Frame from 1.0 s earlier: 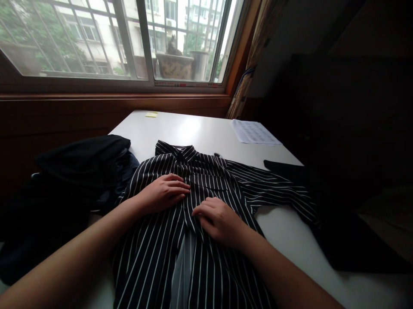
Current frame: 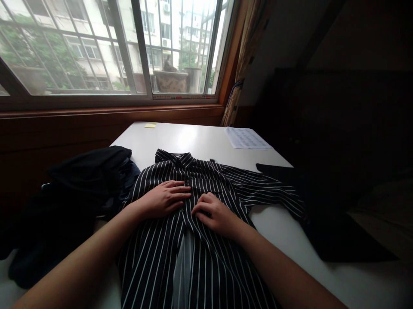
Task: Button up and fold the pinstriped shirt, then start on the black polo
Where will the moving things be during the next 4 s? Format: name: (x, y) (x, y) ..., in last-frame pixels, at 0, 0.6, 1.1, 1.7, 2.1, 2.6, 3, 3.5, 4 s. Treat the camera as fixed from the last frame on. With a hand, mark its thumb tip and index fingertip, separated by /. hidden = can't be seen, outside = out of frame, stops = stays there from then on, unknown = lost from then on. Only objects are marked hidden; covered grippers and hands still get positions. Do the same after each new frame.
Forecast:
black pinstriped shirt: (190, 219) (192, 217) (194, 203) stops
left hand: (182, 205)/(193, 197) (182, 201)/(193, 193) (184, 186)/(194, 179) (181, 179)/(189, 175) (178, 214)/(182, 213) (179, 215)/(183, 214) (181, 217)/(181, 217) (181, 216)/(183, 215) (183, 215)/(188, 213)
right hand: (197, 215)/(193, 215) (201, 205)/(197, 206) (202, 189)/(199, 191) (206, 185)/(202, 185) (198, 223)/(197, 218) (195, 243)/(199, 242) (204, 244)/(208, 244) (197, 223)/(197, 222) (202, 209)/(204, 210)

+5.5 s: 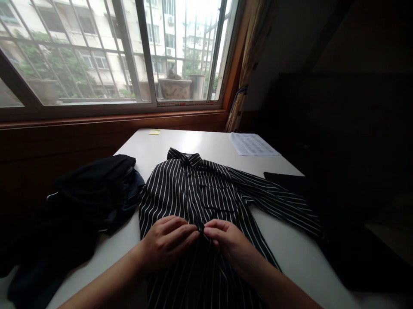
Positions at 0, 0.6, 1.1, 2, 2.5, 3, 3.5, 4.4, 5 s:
left hand: (189, 241)/(199, 236) (189, 243)/(198, 237) (191, 241)/(199, 236) (191, 238)/(197, 233) (192, 231)/(199, 225) (191, 234)/(197, 229) (190, 234)/(196, 230) (190, 237)/(194, 234) (190, 238)/(194, 236)
right hand: (205, 232)/(203, 231) (204, 230)/(203, 234) (204, 229)/(203, 235) (202, 235)/(199, 228) (201, 233)/(199, 231) (199, 233)/(201, 227) (199, 234)/(201, 229) (199, 238)/(200, 237) (203, 229)/(202, 234)

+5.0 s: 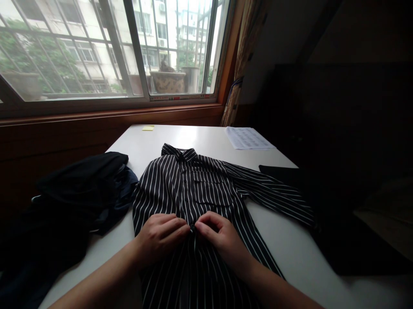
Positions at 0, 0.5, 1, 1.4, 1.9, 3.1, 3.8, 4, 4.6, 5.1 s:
black pinstriped shirt: (194, 215) (194, 215) (194, 216) (194, 216) (195, 216) (192, 216) (193, 215) (194, 213) (196, 205) (197, 204)
left hand: (185, 234)/(189, 232) (184, 237)/(191, 234) (183, 238)/(191, 234) (184, 237)/(191, 234) (184, 236)/(190, 233) (174, 226)/(180, 203) (170, 214)/(174, 193) unknown
right hand: (197, 224)/(197, 230) (195, 229)/(196, 232) (195, 229)/(196, 232) (196, 228)/(197, 232) (197, 228)/(197, 232) (198, 250)/(195, 213) (206, 218)/(205, 198) (206, 214)/(204, 195) (204, 199)/(202, 183) (207, 188)/(204, 178)

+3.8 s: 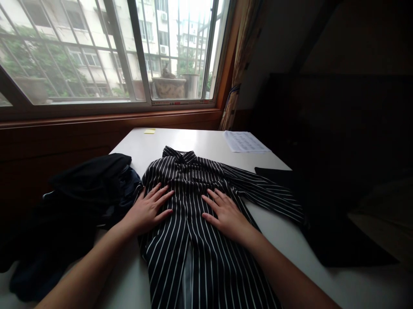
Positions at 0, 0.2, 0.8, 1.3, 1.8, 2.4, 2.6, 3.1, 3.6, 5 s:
black pinstriped shirt: (193, 212) (194, 210) (196, 204) (196, 203) (199, 208) (198, 208) (197, 208) (197, 208) (197, 205) (196, 202)
right hand: (205, 215)/(204, 197) (205, 211)/(204, 194) (203, 197)/(201, 183) (206, 188)/(204, 179) (209, 207)/(208, 210) outside/(203, 296) (211, 306)/outside (215, 261)/(217, 271) (195, 233)/(199, 230) (198, 229)/(198, 231)

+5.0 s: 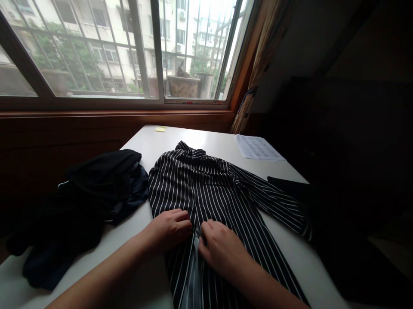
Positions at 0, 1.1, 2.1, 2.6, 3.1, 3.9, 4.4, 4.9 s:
left hand: (190, 229)/(190, 231) (193, 235)/(199, 232) (194, 237)/(199, 233) (196, 237)/(198, 234) (196, 235)/(201, 228) (192, 236)/(196, 234) stops
right hand: (204, 238)/(204, 239) (210, 230)/(213, 233) (207, 231)/(206, 232) (205, 233)/(207, 237) (201, 237)/(204, 241) (204, 226)/(203, 229) (200, 232)/(202, 236) (203, 230)/(204, 235)

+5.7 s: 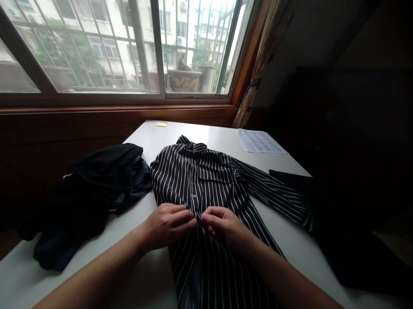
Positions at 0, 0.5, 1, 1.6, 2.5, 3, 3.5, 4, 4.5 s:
black pinstriped shirt: (203, 204) (201, 203) (202, 204) (201, 205) (201, 205) (202, 205) (205, 193) (208, 196) (210, 200)
left hand: (191, 225)/(195, 224) (184, 223)/(188, 220) (185, 231)/(196, 227) (185, 225)/(187, 227) (188, 236)/(196, 235) (184, 223)/(189, 222) (184, 209)/(188, 191) (180, 204)/(186, 189) (186, 241)/(188, 239)
right hand: (202, 216)/(203, 223) (199, 237)/(195, 219) (200, 250)/(194, 209) (200, 251)/(195, 208) (200, 250)/(195, 208) (201, 245)/(195, 207) (206, 214)/(202, 193) (209, 246)/(209, 237) (224, 298)/(220, 294)

